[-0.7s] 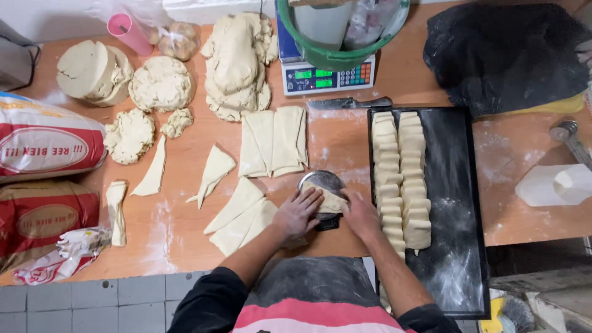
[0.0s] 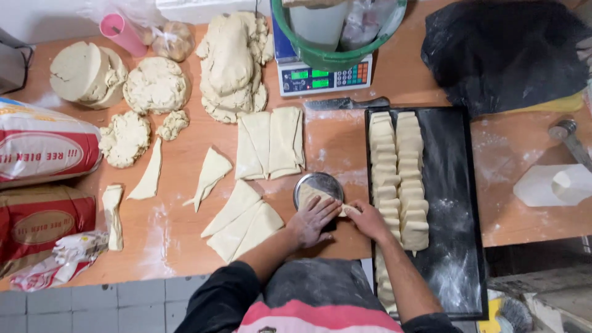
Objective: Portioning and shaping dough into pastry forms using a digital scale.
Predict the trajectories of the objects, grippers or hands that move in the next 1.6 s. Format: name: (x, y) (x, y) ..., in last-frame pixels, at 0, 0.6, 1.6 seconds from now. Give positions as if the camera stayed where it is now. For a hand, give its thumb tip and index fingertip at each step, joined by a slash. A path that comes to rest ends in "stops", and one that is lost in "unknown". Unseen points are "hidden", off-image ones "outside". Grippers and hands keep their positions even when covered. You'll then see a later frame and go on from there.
triangular dough piece: (323, 201) (325, 200) (310, 235)
left hand: (333, 241)/(340, 206) (310, 197)/(313, 179) (306, 203)/(311, 211)
right hand: (347, 210)/(349, 209) (341, 204)/(346, 202) (314, 242)/(309, 243)

